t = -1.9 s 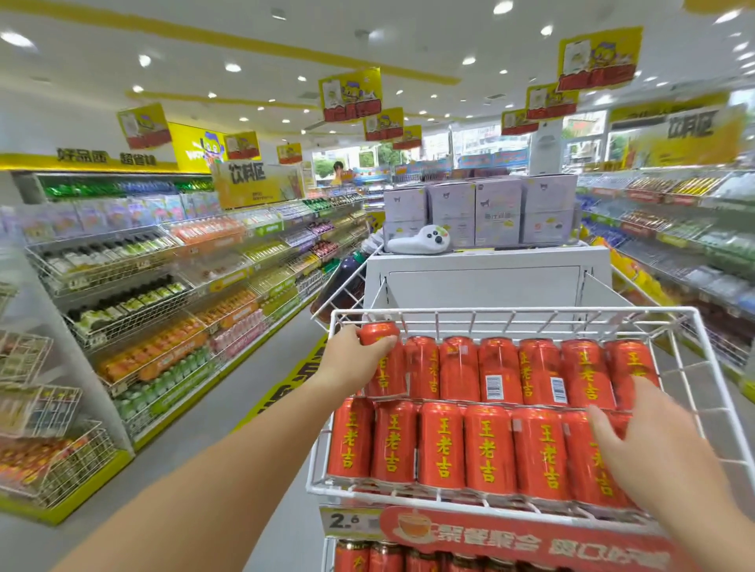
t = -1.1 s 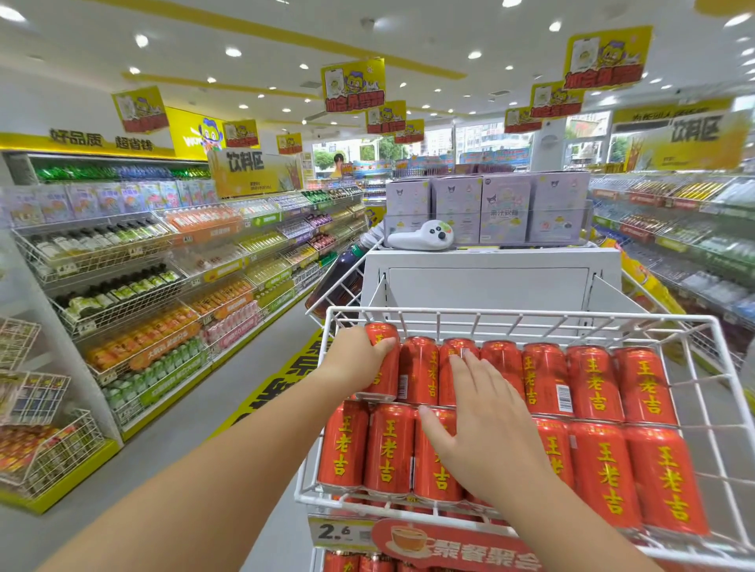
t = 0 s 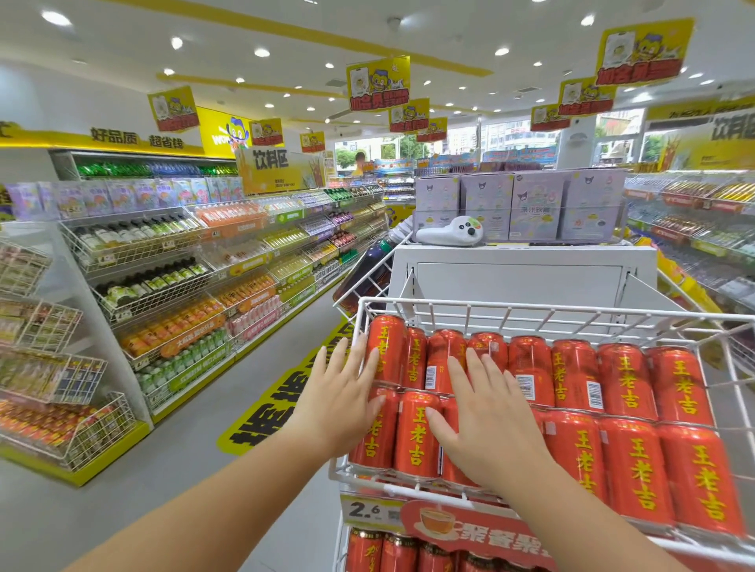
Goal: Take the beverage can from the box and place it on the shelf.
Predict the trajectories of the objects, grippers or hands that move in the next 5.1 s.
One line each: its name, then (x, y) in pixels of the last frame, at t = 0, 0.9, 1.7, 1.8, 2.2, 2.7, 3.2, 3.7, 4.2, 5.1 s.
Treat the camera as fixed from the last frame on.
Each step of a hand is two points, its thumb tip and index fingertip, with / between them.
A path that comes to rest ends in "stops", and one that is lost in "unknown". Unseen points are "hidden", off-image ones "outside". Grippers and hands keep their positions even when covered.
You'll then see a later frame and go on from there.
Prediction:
red herbal tea can: hidden hidden outside outside outside outside outside outside outside (340, 437)
red herbal tea can: hidden hidden outside outside outside outside outside outside outside (451, 469)
left hand: (387, 393)/(373, 346) outside outside outside outside outside outside outside outside (385, 398)/(371, 416)
right hand: (429, 404)/(451, 350) outside outside outside outside outside outside outside outside (424, 425)/(452, 429)

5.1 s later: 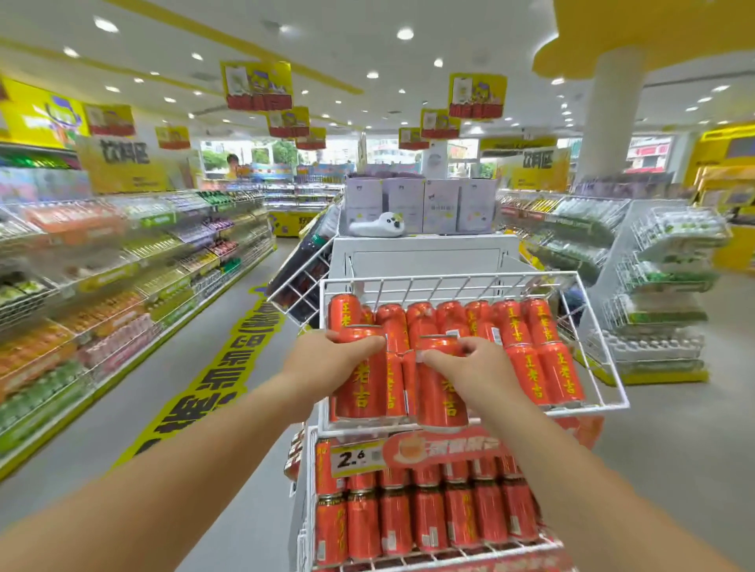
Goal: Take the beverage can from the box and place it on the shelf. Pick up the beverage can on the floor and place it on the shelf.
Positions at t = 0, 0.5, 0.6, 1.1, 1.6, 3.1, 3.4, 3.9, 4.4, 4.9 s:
red herbal tea can: (360, 374) (384, 302) (388, 310) (387, 313) (386, 321) (378, 317) stops
red herbal tea can: (440, 381) (423, 310) (419, 315) (413, 323) (415, 322) (413, 310) stops
left hand: (387, 340)/(370, 361) (392, 280)/(376, 298) (395, 292)/(381, 306) (399, 291)/(372, 308) (388, 298)/(360, 310) (343, 485)/(315, 428) outside/(309, 519) outside outside outside
right hand: (416, 356)/(431, 358) (408, 288)/(421, 294) (402, 293)/(415, 294) (401, 294)/(420, 292) (409, 310)/(417, 309) (381, 487)/(402, 425) outside/(410, 521) outside outside outside

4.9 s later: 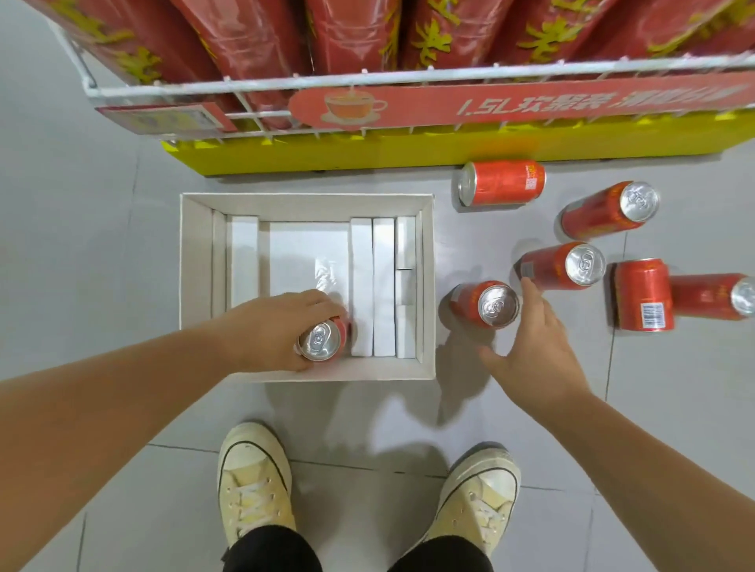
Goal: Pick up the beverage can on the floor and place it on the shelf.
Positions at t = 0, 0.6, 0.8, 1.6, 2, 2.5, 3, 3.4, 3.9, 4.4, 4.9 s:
red herbal tea can: (322, 339) (338, 286) (340, 263) hidden hidden hidden hidden hidden hidden hidden hidden
red herbal tea can: (485, 303) (487, 274) (497, 271) hidden hidden hidden hidden hidden hidden hidden hidden
left hand: (315, 362)/(346, 313) (349, 297)/(353, 265) (355, 257)/(351, 242) unknown
right hand: (479, 346)/(524, 277) (477, 277)/(486, 257) (486, 265)/(489, 251) unknown

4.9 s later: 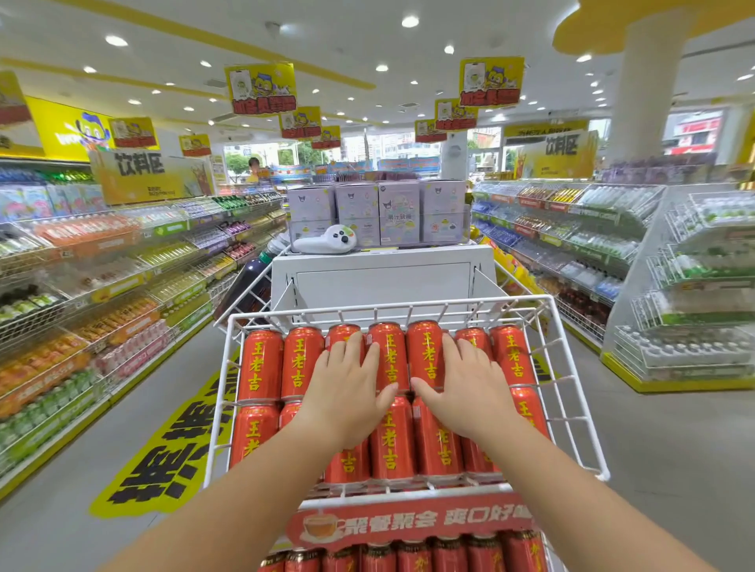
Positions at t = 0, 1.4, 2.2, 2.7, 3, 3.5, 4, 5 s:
red herbal tea can: outside outside outside outside outside outside outside (466, 363)
red herbal tea can: outside outside outside outside outside outside outside (563, 374)
left hand: (396, 378)/(373, 338) outside outside outside outside outside outside (487, 343)/(470, 343)
right hand: (413, 373)/(448, 330) outside outside outside outside outside outside (547, 348)/(563, 343)

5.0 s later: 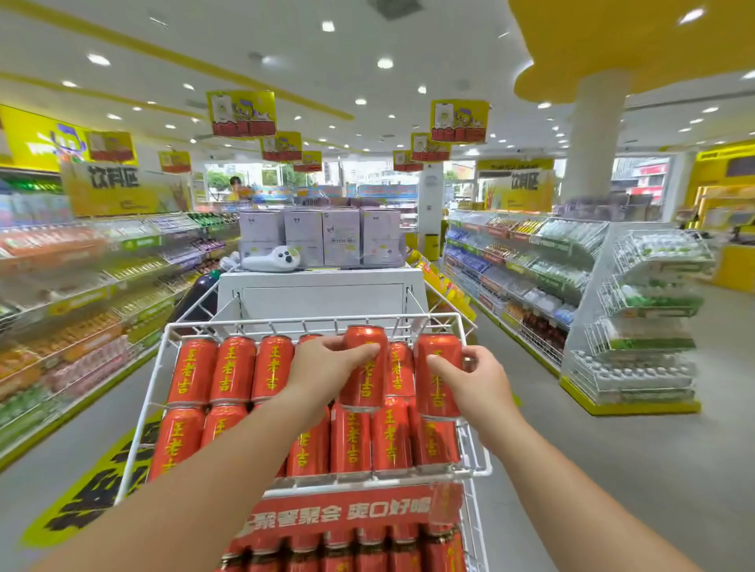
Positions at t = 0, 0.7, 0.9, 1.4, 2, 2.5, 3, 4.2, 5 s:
red herbal tea can: (362, 367) (385, 359) stops
red herbal tea can: (439, 376) (418, 358) stops
left hand: (380, 350)/(368, 350) (396, 340)/(377, 342) (394, 338)/(366, 334) (390, 340)/(368, 343) (377, 358)/(353, 327) (356, 451)/(337, 403) outside/(324, 565) outside outside
right hand: (425, 354)/(446, 351) (409, 344)/(420, 344) (408, 341)/(415, 346) (415, 342)/(421, 351) (405, 361)/(420, 330) (379, 441)/(392, 385) outside/(435, 568) outside outside

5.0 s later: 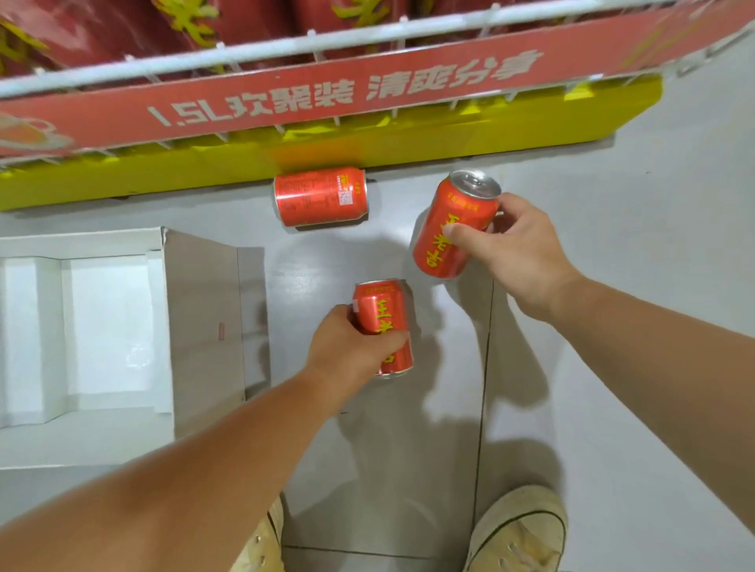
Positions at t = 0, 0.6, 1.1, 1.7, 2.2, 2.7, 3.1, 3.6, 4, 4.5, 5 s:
red herbal tea can: (383, 327) (210, 147) hidden hidden hidden hidden hidden hidden hidden hidden hidden
red herbal tea can: (455, 224) (702, 148) hidden hidden hidden hidden hidden hidden hidden hidden hidden
left hand: (404, 337)/(379, 317) (346, 235)/(263, 119) unknown

